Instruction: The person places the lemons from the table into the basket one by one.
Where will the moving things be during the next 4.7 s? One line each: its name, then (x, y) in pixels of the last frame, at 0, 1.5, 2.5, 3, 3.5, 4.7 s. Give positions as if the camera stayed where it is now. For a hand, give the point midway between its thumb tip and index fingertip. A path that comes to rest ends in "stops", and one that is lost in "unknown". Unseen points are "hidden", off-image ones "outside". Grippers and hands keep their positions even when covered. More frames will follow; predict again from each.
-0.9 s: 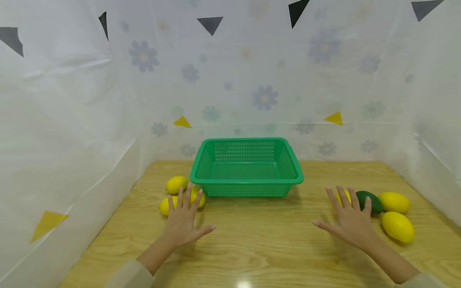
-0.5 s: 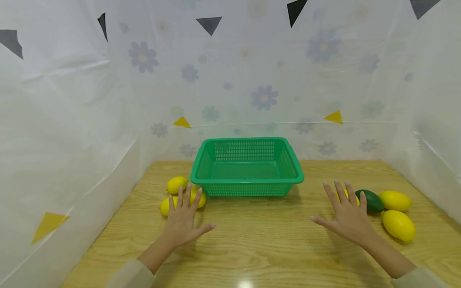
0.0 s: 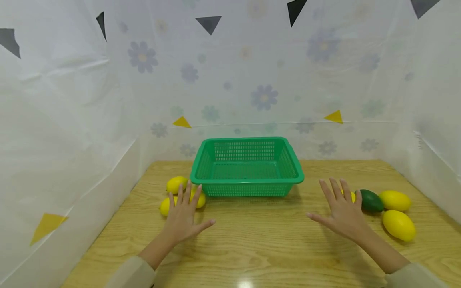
right hand: (315, 195) (304, 187) (286, 180) (279, 174) (278, 168) unknown

